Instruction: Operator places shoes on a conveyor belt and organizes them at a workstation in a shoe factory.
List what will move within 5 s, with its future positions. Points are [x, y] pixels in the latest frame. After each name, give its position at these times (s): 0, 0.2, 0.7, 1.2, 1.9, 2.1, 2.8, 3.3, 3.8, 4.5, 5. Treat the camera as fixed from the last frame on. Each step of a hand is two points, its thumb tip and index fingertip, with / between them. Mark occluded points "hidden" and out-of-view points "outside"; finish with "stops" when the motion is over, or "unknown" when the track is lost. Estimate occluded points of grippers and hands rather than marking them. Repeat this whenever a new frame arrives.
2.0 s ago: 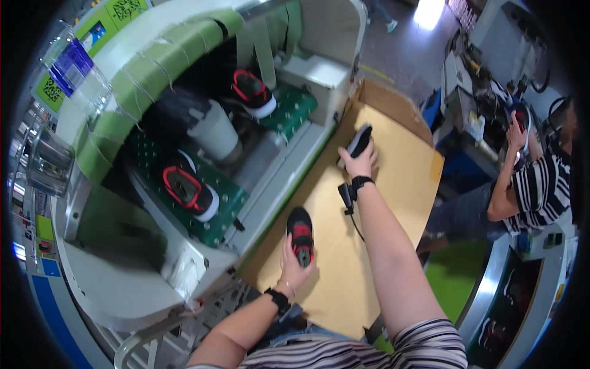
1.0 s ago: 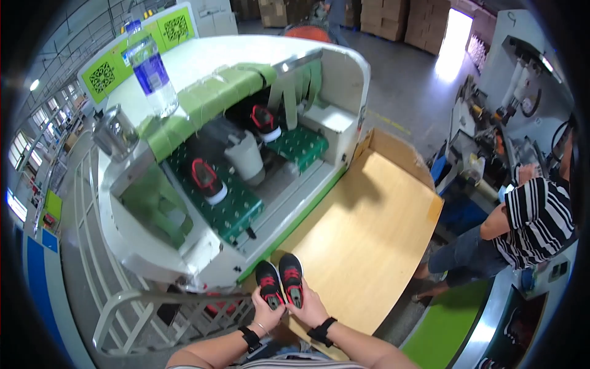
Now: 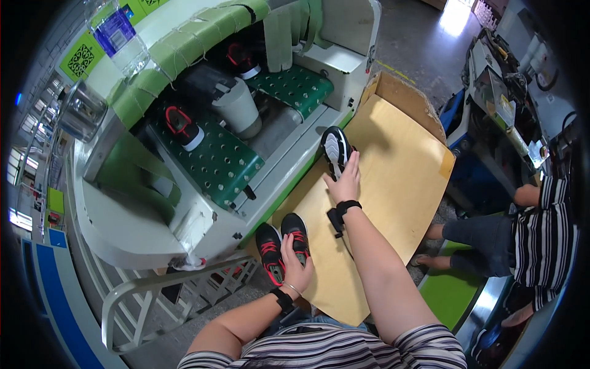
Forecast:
black sneaker with red laces: [270, 253] [270, 253] [270, 253] [270, 253] [270, 253] [272, 251] [283, 238] [289, 238] [274, 230] [299, 265] [332, 295]
black sneaker with red laces: [296, 237] [293, 240] [296, 240] [220, 171] [196, 151] stops
black sneaker with red laces: [336, 152] [340, 157] [358, 194] [322, 217] [263, 81] stops
black sneaker with red laces: hidden hidden hidden hidden hidden hidden [347, 165] [392, 181] [309, 244] [316, 256] [316, 256]
left hand: [309, 258]/[290, 236] [309, 260]/[293, 239] [312, 259]/[299, 237] [248, 189]/[209, 164] [267, 213]/[237, 183] [287, 269]/[263, 244] [302, 260]/[271, 240] [306, 261]/[277, 237] [309, 248]/[292, 224] [286, 274]/[287, 265] [325, 315]/[320, 283]
right hand: [327, 175]/[356, 152] [341, 183]/[357, 162] [363, 212]/[385, 193] [328, 240]/[344, 213] [306, 99]/[314, 72] [322, 251]/[323, 222] [304, 240]/[306, 214] [386, 192]/[407, 183] [313, 275]/[325, 243] [364, 289]/[363, 276] [358, 297]/[365, 293]

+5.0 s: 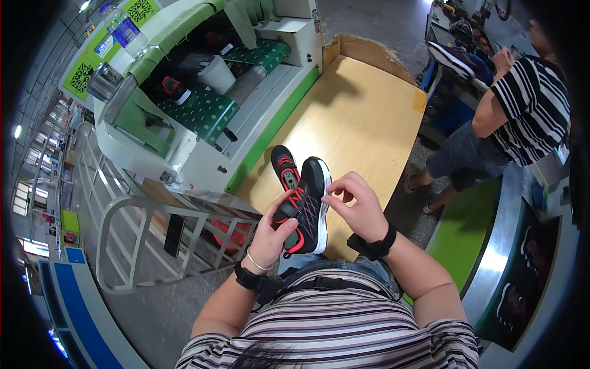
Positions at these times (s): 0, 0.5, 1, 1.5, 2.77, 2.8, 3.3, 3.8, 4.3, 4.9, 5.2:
black sneaker with red laces: [307, 207] [310, 205] [313, 205] [314, 203] [294, 205] [288, 204] [261, 186] [260, 188] [261, 183] [247, 170] [247, 170]
black sneaker with red laces: [457, 61] [457, 61] [457, 61] [457, 61] [457, 61] [457, 61] [457, 61] [457, 61] [457, 61] [350, 106] [382, 118]
black sneaker with red laces: hidden hidden hidden hidden hidden hidden [430, 118] [430, 118] [306, 146] [298, 151] [304, 148]
left hand: [297, 221]/[292, 192] [306, 225]/[294, 192] [310, 224]/[299, 193] [312, 226]/[301, 194] [285, 215]/[281, 198] [279, 213]/[276, 198] [278, 204]/[250, 192] [276, 205]/[249, 193] [281, 205]/[252, 191] [320, 172]/[296, 151] [325, 168]/[305, 147]
right hand: [327, 197]/[333, 193] [338, 194]/[341, 192] [338, 195]/[340, 193] [336, 199]/[341, 197] [346, 189]/[346, 187] [347, 192]/[347, 189] [357, 232]/[361, 200] [358, 228]/[363, 201] [323, 149]/[333, 126] [355, 144]/[375, 120] [386, 142]/[407, 134]

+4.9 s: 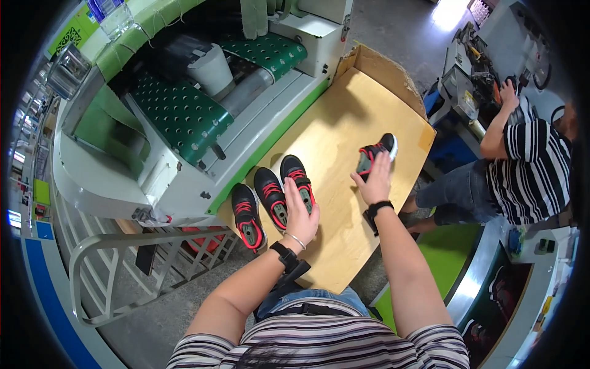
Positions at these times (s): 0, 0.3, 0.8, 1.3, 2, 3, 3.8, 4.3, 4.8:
black sneaker with red laces: [272, 197] [272, 197] [272, 197] [272, 197] [260, 200] [272, 198] [150, 106] stops
black sneaker with red laces: [376, 155] [396, 167] [348, 124] [223, 31] [223, 31] [223, 31] [223, 31] [223, 31] hidden
black sneaker with red laces: [297, 182] [303, 177] [261, 144] [186, 97] [142, 83] stops
black sneaker with red laces: hidden hidden hidden [360, 117] [333, 120] [340, 194] [244, 46] stops
left hand: [316, 205]/[293, 178] [320, 199]/[302, 173] [266, 181]/[241, 143] [218, 116]/[180, 100] [278, 220]/[257, 201] [281, 204]/[258, 187] [224, 151]/[190, 130] [260, 223]/[234, 207] [247, 228]/[235, 217]
right hand: [354, 174]/[382, 153] [386, 176]/[408, 171] [365, 147]/[367, 129] [289, 89]/[288, 60] [332, 113]/[351, 123] [346, 210]/[364, 186] [310, 158]/[323, 128] unknown

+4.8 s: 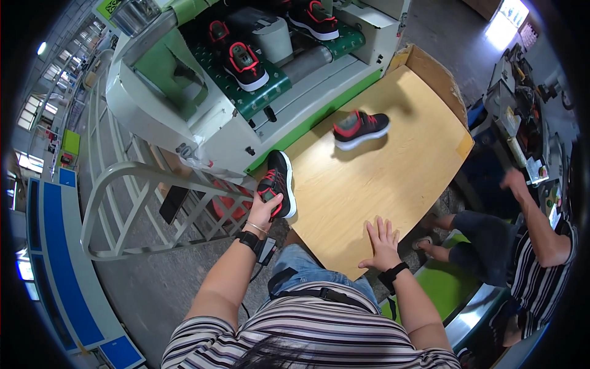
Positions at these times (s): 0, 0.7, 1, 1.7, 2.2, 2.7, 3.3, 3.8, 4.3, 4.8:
black sneaker with red laces: [277, 184] [281, 186] [282, 185] [288, 175] stops
black sneaker with red laces: [360, 129] [341, 137] [357, 145] [319, 179] [319, 179] [320, 178] [324, 188] [308, 186] [312, 188] [313, 191]
black sneaker with red laces: hidden hidden hidden hidden hidden [488, 107] [488, 107] [425, 106] [421, 112] [416, 107]
left hand: [281, 196]/[271, 184] [285, 199]/[272, 184] [291, 200]/[272, 180] [302, 194]/[278, 175] [302, 191]/[275, 170] [318, 192]/[310, 177] [326, 215]/[310, 187] [282, 211]/[299, 188] [289, 207]/[306, 187] [296, 211]/[299, 185]

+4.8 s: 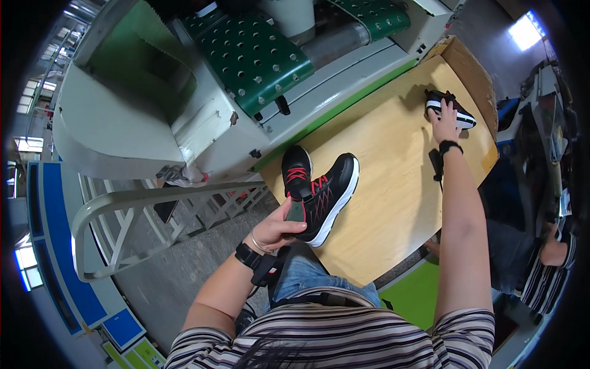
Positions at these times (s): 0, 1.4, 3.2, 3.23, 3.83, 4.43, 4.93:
black sneaker with red laces: [297, 171] [297, 171] [297, 171] [297, 171] [294, 173] [295, 173] [291, 190]
black sneaker with red laces: [325, 198] [345, 232] [239, 39] [241, 42] [217, 31] stops
black sneaker with red laces: [449, 110] [355, 198] [355, 198] [355, 198] [355, 198] [349, 195] [322, 183]
black sneaker with red laces: hidden [428, 138] [397, 136] [401, 136] outside outside outside
left hand: [306, 228]/[310, 189] [329, 271]/[316, 226] [269, 42]/[223, 25] [277, 45]/[228, 28] [310, 200]/[307, 181] [307, 195]/[299, 170] [306, 208]/[293, 186]
right hand: [428, 111]/[443, 100] [355, 237]/[363, 225] [372, 163]/[397, 137] [376, 162]/[405, 136] [384, 5]/outside [346, 224]/[368, 193] [332, 194]/[344, 168]

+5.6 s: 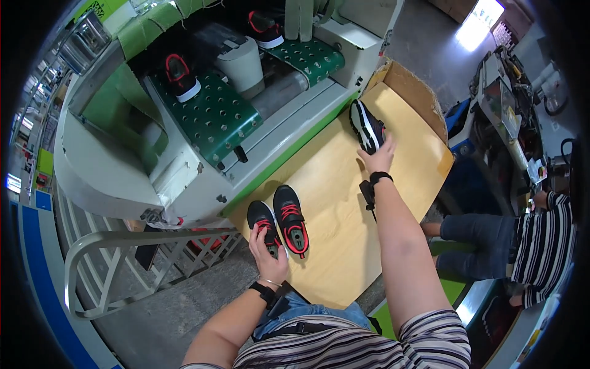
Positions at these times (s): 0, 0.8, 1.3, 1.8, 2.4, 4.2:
black sneaker with red laces: [264, 227] [267, 234] [267, 234] [267, 234] [275, 230] [222, 115]
black sneaker with red laces: [290, 219] [295, 207] [308, 214] [215, 94] stops
black sneaker with red laces: [367, 127] [345, 204] [320, 54] [298, 42] stops
black sneaker with red laces: hidden hidden hidden [326, 140] [328, 159] [314, 50]
left hand: [280, 248]/[265, 228] [317, 239]/[315, 212] [314, 226]/[292, 208] [229, 87]/[182, 86] [297, 253]/[262, 229] [305, 219]/[272, 184]
right hand: [362, 149]/[388, 134] [337, 229]/[361, 204] [335, 80]/[346, 53] [314, 186]/[321, 153] [321, 158]/[341, 161] [333, 156]/[349, 124]

